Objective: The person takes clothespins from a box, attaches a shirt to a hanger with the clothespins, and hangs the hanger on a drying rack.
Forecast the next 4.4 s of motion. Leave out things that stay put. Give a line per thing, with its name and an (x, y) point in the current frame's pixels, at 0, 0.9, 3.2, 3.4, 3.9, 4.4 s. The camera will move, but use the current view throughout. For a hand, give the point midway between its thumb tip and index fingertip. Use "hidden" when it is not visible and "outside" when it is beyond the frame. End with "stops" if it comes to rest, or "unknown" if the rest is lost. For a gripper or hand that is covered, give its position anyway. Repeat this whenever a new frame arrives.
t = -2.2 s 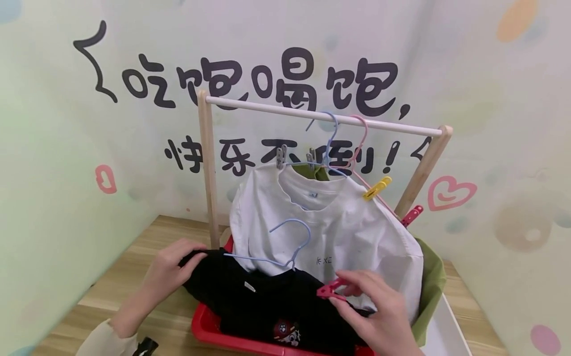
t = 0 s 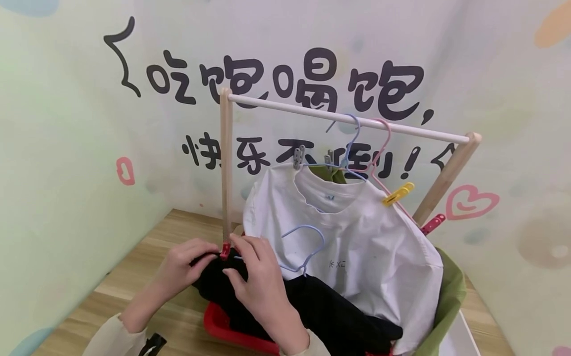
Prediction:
yellow clothespin: hidden hidden outside (416, 351) (389, 316) (353, 289)
black printed T-shirt: (308, 311) (290, 311) stops
right hand: (228, 253) (340, 301) outside (411, 348) (394, 315) (358, 288)

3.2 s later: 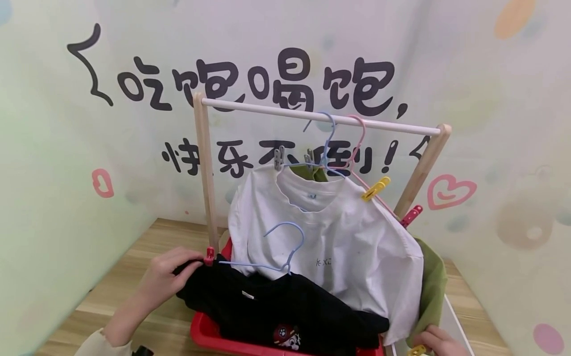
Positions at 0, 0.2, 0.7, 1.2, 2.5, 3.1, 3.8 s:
red clothespin: (210, 256) (209, 256) (210, 257) (210, 256) (210, 241) (222, 181) hidden
yellow clothespin: (418, 350) (401, 342) (371, 310) (335, 286) (325, 267) (343, 204) hidden
black printed T-shirt: (277, 312) (277, 313) (277, 313) (276, 312) (280, 308) (290, 271) hidden
blue wire hanger: (287, 264) (288, 264) (288, 264) (288, 263) (291, 246) (306, 180) hidden
left hand: (202, 262) (203, 261) (203, 261) (203, 261) (205, 247) (216, 188) unknown
right hand: (409, 350) (397, 339) (376, 309) (339, 285) (341, 284) (356, 220) unknown

